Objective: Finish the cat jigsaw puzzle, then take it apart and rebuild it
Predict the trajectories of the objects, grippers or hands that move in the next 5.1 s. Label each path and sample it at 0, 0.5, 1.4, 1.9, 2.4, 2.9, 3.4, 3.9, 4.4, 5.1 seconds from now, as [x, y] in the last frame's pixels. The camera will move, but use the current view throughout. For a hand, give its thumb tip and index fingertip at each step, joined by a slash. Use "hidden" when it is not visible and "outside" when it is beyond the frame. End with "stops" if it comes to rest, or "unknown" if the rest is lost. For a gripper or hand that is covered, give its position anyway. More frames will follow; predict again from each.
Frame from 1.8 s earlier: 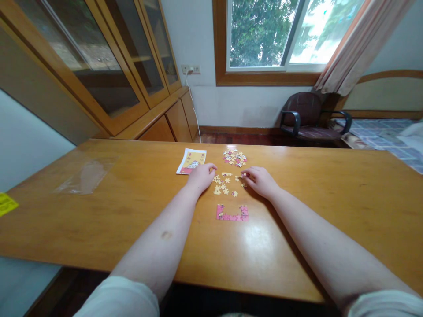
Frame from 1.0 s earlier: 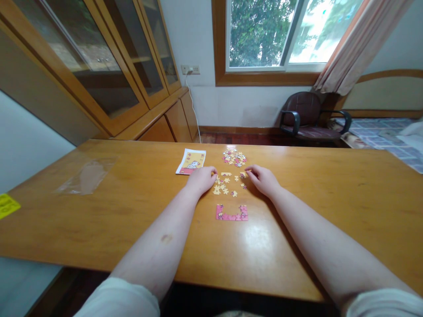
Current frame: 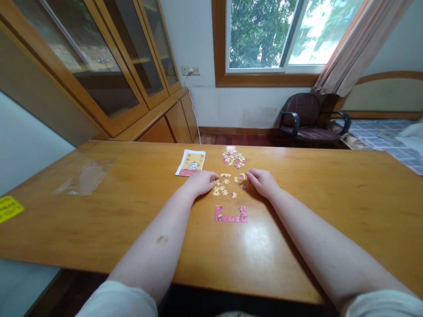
yellow patterned jigsaw piece: hidden hidden hidden [219, 183] [223, 186] [231, 187] [231, 187] [232, 188] [236, 188] [242, 187]
left hand: [213, 182]/[219, 180] [217, 184]/[214, 182] [215, 184]/[215, 183] [216, 184]/[215, 184] [221, 191]/[222, 190] [229, 189]/[228, 187] [227, 187]/[228, 187] [229, 190]/[230, 189] [234, 189]/[236, 186] [223, 177]/[228, 176]
right hand: [246, 174]/[250, 183] [246, 174]/[250, 183] [246, 174]/[249, 183] [246, 175]/[249, 183] [246, 175]/[249, 183] [233, 188]/[235, 190] [241, 179]/[246, 189] [239, 181]/[240, 186] [237, 187]/[241, 190] [243, 187]/[245, 188]

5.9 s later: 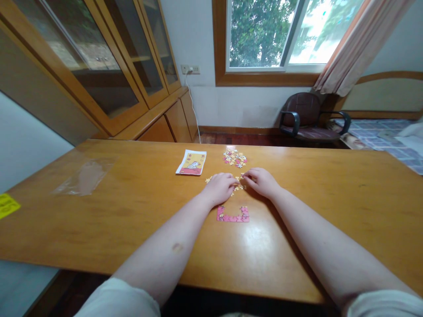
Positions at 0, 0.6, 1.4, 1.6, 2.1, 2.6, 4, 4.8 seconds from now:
small yellow jigsaw section: [243, 177] [248, 175] [254, 180] [254, 180] [254, 180] [255, 180] [256, 180] [243, 178]
left hand: [235, 187]/[239, 186] [227, 182]/[230, 183] [237, 193]/[235, 191] [241, 194]/[240, 190] [235, 187]/[239, 183] [212, 171]/[214, 171] [225, 186]/[226, 183] [216, 180]/[221, 183]
right hand: [244, 178]/[243, 180] [248, 174]/[246, 176] [253, 169]/[252, 178] [255, 168]/[252, 177] [257, 165]/[254, 171] [260, 180]/[257, 181] [256, 184]/[259, 185] [244, 177]/[244, 178]

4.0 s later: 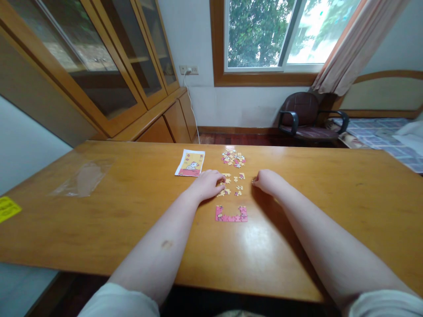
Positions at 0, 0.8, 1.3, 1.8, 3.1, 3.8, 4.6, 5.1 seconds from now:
small yellow jigsaw section: [254, 180] [242, 178] [237, 180] [237, 180] [237, 179] [236, 178] [239, 173] [252, 175]
left hand: [224, 186]/[225, 183] [215, 180]/[220, 183] [219, 182]/[220, 184] [226, 192]/[227, 190] [214, 178]/[219, 178] [210, 173]/[215, 173] [207, 170]/[211, 170] [207, 170]/[211, 170]
right hand: [255, 184]/[258, 185] [243, 177]/[243, 178] [238, 182]/[237, 183] [239, 179]/[239, 182] [241, 180]/[236, 180] [236, 183]/[233, 179] [239, 178]/[238, 173] [253, 166]/[253, 175]

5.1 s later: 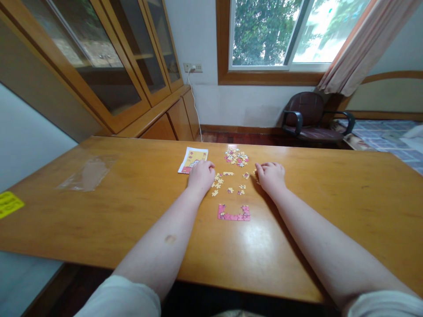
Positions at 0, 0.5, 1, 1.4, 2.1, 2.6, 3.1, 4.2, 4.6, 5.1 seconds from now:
yellow jigsaw edge piece: hidden hidden hidden hidden [219, 181] [219, 181] [220, 182] [222, 202] stops
left hand: [210, 168]/[214, 168] [219, 174]/[224, 172] [221, 179]/[229, 176] [222, 179]/[229, 176] [204, 168]/[210, 168] [210, 169]/[214, 168] [221, 182]/[222, 180] [222, 199]/[223, 198] stops
right hand: [256, 165]/[256, 174] [245, 175]/[246, 174] [245, 174]/[245, 172] [244, 176]/[244, 174] [247, 170]/[247, 170] [248, 170]/[247, 170] [247, 170]/[246, 171] [224, 236]/[223, 212] stops

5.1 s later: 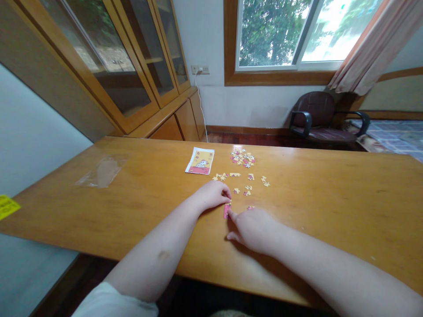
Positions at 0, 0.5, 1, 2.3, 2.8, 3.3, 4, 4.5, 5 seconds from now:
yellow jigsaw edge piece: [215, 178] [216, 178] [216, 178] [238, 188] [252, 201] stops
left hand: [229, 201]/[230, 200] [227, 195]/[226, 195] [215, 180]/[215, 178] [236, 187]/[235, 187] [260, 238]/[257, 219] [259, 238]/[255, 217] [258, 228]/[255, 222] [223, 179]/[227, 178] [220, 178]/[224, 177]
right hand: [229, 238]/[229, 213] [228, 238]/[230, 213] [227, 235]/[229, 211] [240, 189]/[242, 188] [255, 200]/[253, 201] [253, 203]/[251, 204] [254, 203]/[251, 204] [251, 176]/[252, 181] [251, 176]/[252, 180]

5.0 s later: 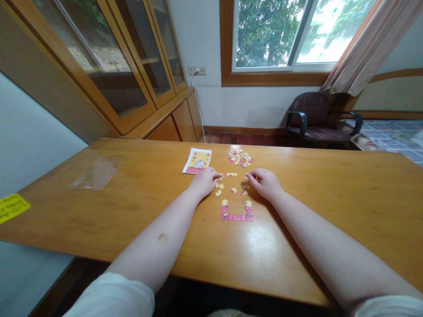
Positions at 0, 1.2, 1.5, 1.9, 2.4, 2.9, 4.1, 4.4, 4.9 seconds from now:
yellow jigsaw piece: [220, 178] [220, 178] [220, 178] [220, 178] [221, 178] [237, 179] [250, 176] stops
left hand: [217, 178]/[221, 177] [219, 180]/[218, 178] [219, 180]/[218, 180] [218, 180]/[218, 179] [221, 180]/[220, 180] [236, 182]/[234, 183] [243, 183]/[250, 178] stops
right hand: [248, 176]/[249, 180] [247, 175]/[249, 180] [247, 175]/[248, 180] [248, 175]/[248, 180] [247, 175]/[248, 180] [237, 181]/[237, 180] [252, 180]/[251, 177] stops

